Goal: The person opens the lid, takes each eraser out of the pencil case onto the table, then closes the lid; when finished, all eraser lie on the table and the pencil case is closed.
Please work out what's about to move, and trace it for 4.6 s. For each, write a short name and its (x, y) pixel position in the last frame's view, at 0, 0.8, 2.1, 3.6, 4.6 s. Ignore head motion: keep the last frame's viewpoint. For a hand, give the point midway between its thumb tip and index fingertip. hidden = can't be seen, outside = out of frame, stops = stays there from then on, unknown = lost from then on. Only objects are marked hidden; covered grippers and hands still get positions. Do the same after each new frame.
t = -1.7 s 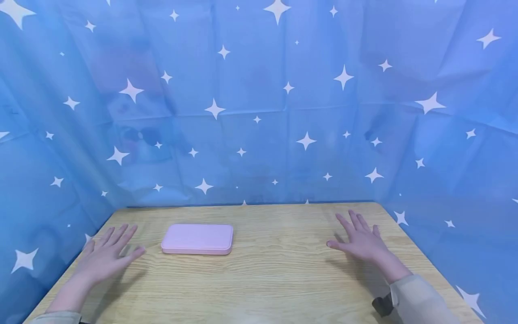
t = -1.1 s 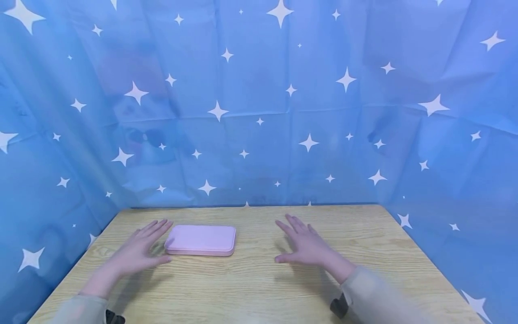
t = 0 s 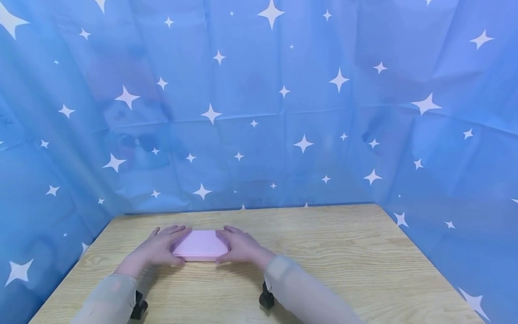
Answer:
left hand: (193, 246) (192, 246) (195, 249) (180, 234) (181, 242)
right hand: (222, 246) (222, 247) (218, 248) (236, 212) (233, 240)

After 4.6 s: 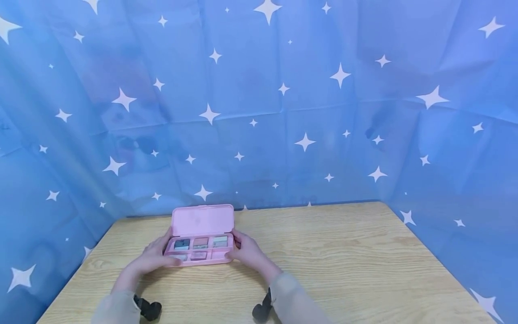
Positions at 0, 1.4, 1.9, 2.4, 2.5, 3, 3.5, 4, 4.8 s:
pink pencil case: (201, 242) (201, 243) (201, 242) (200, 242) (200, 242) (200, 243) (201, 243) (205, 243) (211, 243)

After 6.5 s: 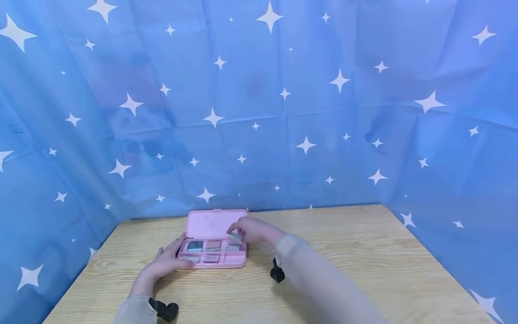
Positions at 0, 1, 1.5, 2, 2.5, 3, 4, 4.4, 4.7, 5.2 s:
pale green-white eraser: (235, 238) (259, 237) (268, 235) (271, 233) (275, 233) (275, 237) (274, 240) stops
right hand: (242, 238) (264, 239) (272, 235) (276, 236) (279, 234) (279, 239) (278, 241) (277, 242) (277, 242) (278, 232)

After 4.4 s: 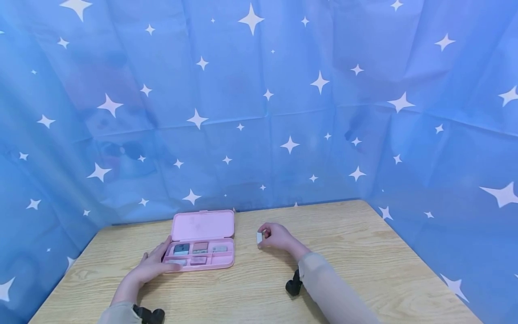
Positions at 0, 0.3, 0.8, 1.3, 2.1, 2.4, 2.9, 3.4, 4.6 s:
pale lavender-gray eraser: (220, 248) (220, 248) (220, 248) (220, 248) (220, 248) (220, 248) (220, 248) (219, 249) (224, 238)
right hand: (264, 240) (264, 240) (265, 231) (246, 232) (229, 245) (227, 246) (226, 247) (227, 248) (230, 237)

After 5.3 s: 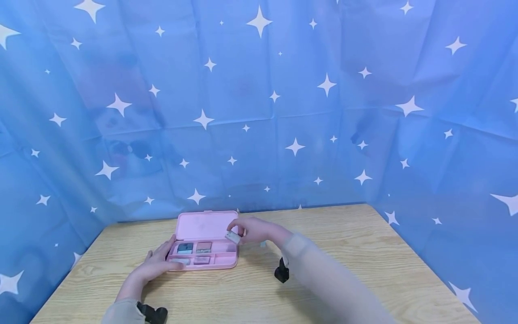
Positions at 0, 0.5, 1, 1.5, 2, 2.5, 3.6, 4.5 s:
pale lavender-gray eraser: (233, 238) (248, 237) (264, 232) (273, 231) (275, 233) (275, 238) (276, 240) hidden
right hand: (239, 237) (255, 236) (270, 233) (279, 231) (282, 234) (281, 238) (282, 241) (255, 233)

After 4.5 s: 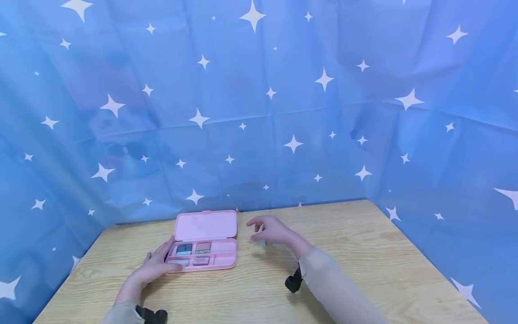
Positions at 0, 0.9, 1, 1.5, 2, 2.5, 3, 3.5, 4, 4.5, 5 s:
pink-purple eraser: (201, 261) (201, 261) (201, 261) (201, 261) (201, 261) (201, 261) (201, 259) (205, 248) (217, 243) (230, 237) (247, 233)
right hand: (255, 232) (211, 254) (210, 257) (208, 261) (208, 263) (208, 264) (207, 262) (214, 249) (223, 244) (236, 238) (252, 235)

